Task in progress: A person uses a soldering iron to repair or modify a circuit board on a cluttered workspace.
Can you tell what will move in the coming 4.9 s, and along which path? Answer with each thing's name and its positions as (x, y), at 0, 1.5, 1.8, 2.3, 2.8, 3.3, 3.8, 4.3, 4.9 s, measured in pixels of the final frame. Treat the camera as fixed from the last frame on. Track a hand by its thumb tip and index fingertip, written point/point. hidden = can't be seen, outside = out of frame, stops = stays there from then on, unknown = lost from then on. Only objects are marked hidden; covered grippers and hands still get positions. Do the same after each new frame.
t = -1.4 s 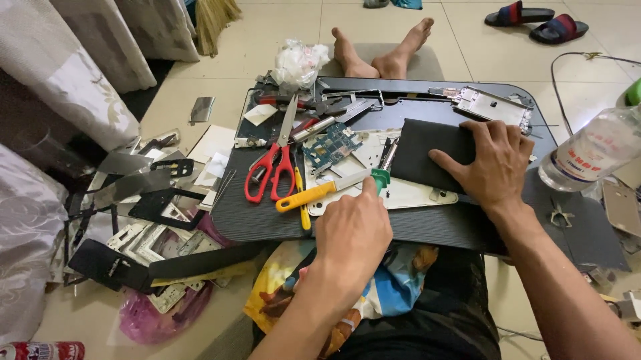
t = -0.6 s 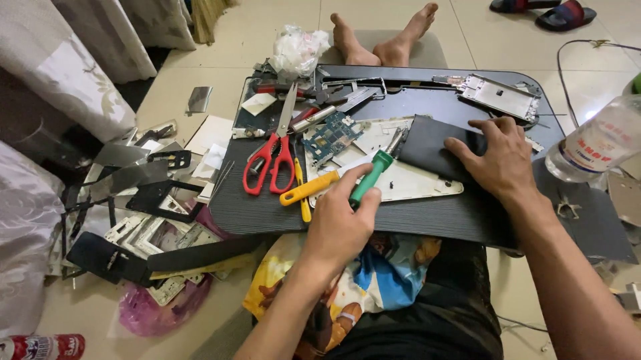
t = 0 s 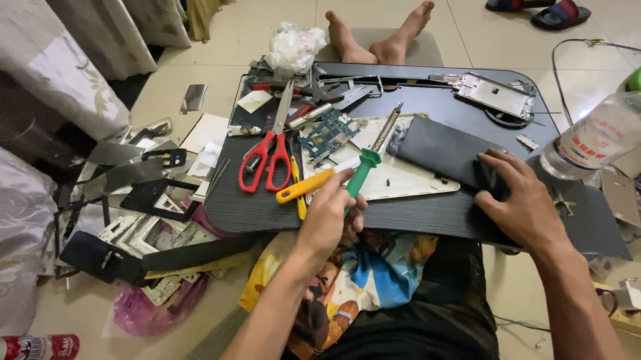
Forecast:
green soldering iron: (369, 160) (364, 154) (366, 155) (376, 165) (383, 165) (376, 166) (372, 178) (370, 177) (365, 174)
black tablet screen panel: (451, 153) (503, 124) (483, 139) (460, 149) (457, 151) (454, 152) (449, 155) (458, 151) (441, 158)
left hand: (348, 198)/(357, 170) (359, 176)/(359, 186) (361, 176)/(361, 188) (369, 180)/(362, 195) (379, 187)/(370, 159) (373, 186)/(364, 171) (365, 198)/(361, 176) (365, 199)/(359, 174) (359, 195)/(354, 173)
right hand: (483, 198)/(481, 156) (545, 143)/(546, 132) (530, 145)/(529, 151) (505, 152)/(525, 130) (499, 152)/(524, 135) (496, 151)/(525, 133) (491, 153)/(501, 142) (499, 157)/(493, 148) (511, 201)/(486, 152)

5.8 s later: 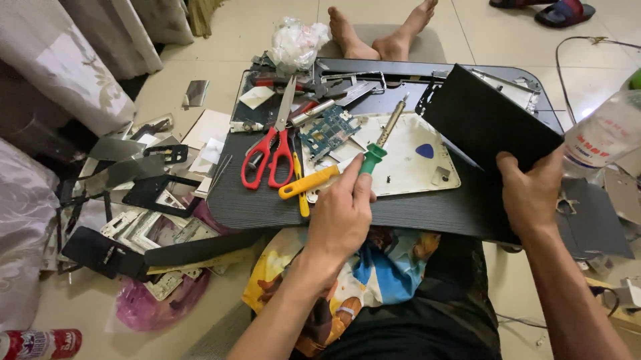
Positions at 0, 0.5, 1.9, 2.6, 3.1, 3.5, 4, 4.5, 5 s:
black tablet screen panel: (491, 121) (482, 129) (457, 134) stops
left hand: (365, 178)/(364, 157) (372, 181)/(364, 157) (373, 182)/(363, 150) (376, 186)/(365, 148) (372, 189)/(363, 150) (371, 188)/(362, 148) (368, 197)/(359, 154) (371, 184)/(364, 148) (369, 191)/(362, 150)
right hand: (508, 156)/(532, 146) (510, 155)/(528, 136) (478, 155)/(483, 138) (477, 152)/(480, 144) stops

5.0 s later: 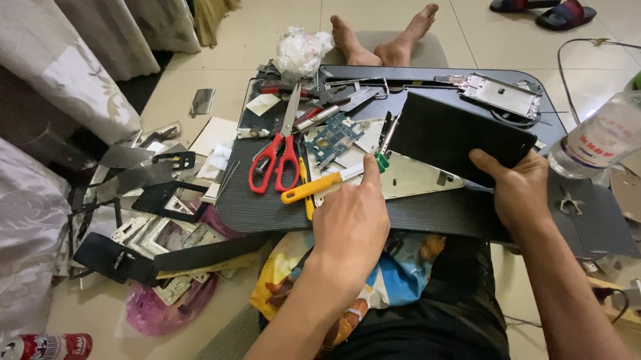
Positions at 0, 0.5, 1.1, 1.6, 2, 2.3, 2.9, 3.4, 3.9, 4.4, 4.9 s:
green soldering iron: (382, 162) (383, 157) (383, 162) (380, 145) (394, 142) (407, 142) (406, 148) (385, 154) (390, 150) (386, 159) (385, 157)
black tablet screen panel: (459, 139) (459, 138) (461, 135) (451, 134) (457, 139) (454, 133) (456, 126) (451, 135) stops
yellow-handled knife: (335, 178) (335, 178) (335, 178) (323, 180) stops
left hand: (371, 195)/(363, 155) (369, 192)/(366, 152) (375, 192)/(365, 156) (377, 179)/(377, 151) (396, 186)/(398, 146) (435, 211)/(434, 162) (425, 190)/(418, 168) (388, 172)/(388, 156) (400, 160)/(398, 153) (390, 176)/(390, 160) (388, 174)/(387, 160)
right hand: (478, 156)/(483, 148) (478, 161)/(481, 149) (480, 154)/(487, 142) (464, 150)/(505, 107) (462, 151)/(483, 111) (472, 138)/(479, 105) (438, 131)/(475, 94) (429, 137)/(470, 97) stops

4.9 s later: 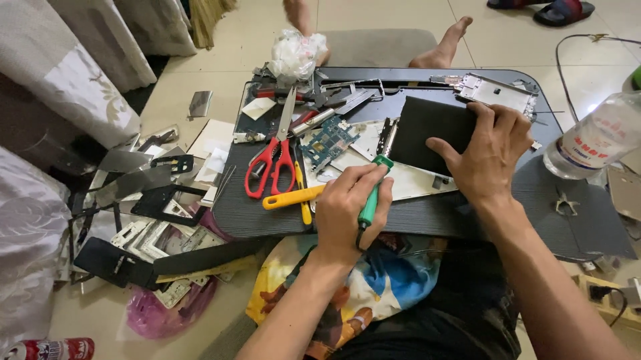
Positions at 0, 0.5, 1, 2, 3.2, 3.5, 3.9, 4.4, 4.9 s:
green soldering iron: (383, 164) (380, 163) (378, 163) (382, 164) (380, 167) (371, 165) (368, 162) (374, 171) (376, 174)
left hand: (386, 181)/(385, 167) (383, 181)/(383, 166) (382, 182)/(382, 166) (390, 178)/(387, 169) (386, 179)/(384, 174) (374, 168)/(371, 164) (370, 165)/(369, 166) (379, 183)/(378, 177) (379, 186)/(381, 183)

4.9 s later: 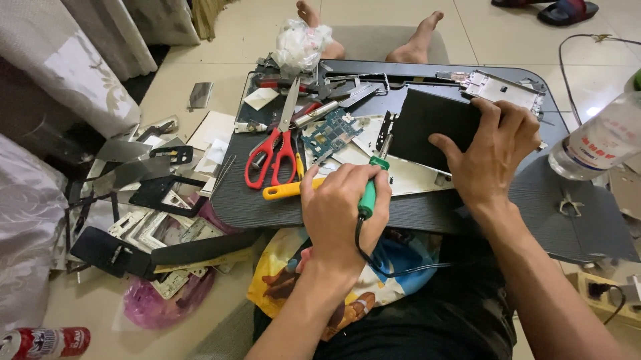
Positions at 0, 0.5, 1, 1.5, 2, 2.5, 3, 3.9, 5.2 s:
left hand: (382, 176)/(384, 175) (384, 177)/(384, 176) (384, 176)/(384, 173) (384, 176)/(384, 173) (382, 184)/(383, 181) (383, 180)/(384, 177) (384, 184)/(384, 180) (383, 190)/(382, 186) (382, 191)/(380, 185)

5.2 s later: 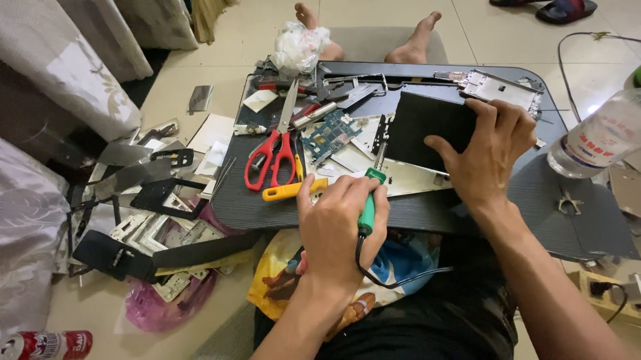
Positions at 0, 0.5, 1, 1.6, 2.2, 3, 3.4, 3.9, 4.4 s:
green soldering iron: (376, 177) (376, 172) (373, 180) (375, 174) (373, 180) (362, 176) (373, 183) (370, 180) (375, 178)
left hand: (380, 192)/(379, 186) (379, 185)/(380, 181) (378, 197)/(378, 189) (381, 188)/(381, 183) (378, 198)/(377, 187) (366, 187)/(358, 174) (379, 204)/(376, 180) (374, 202)/(372, 186) (377, 199)/(377, 188)

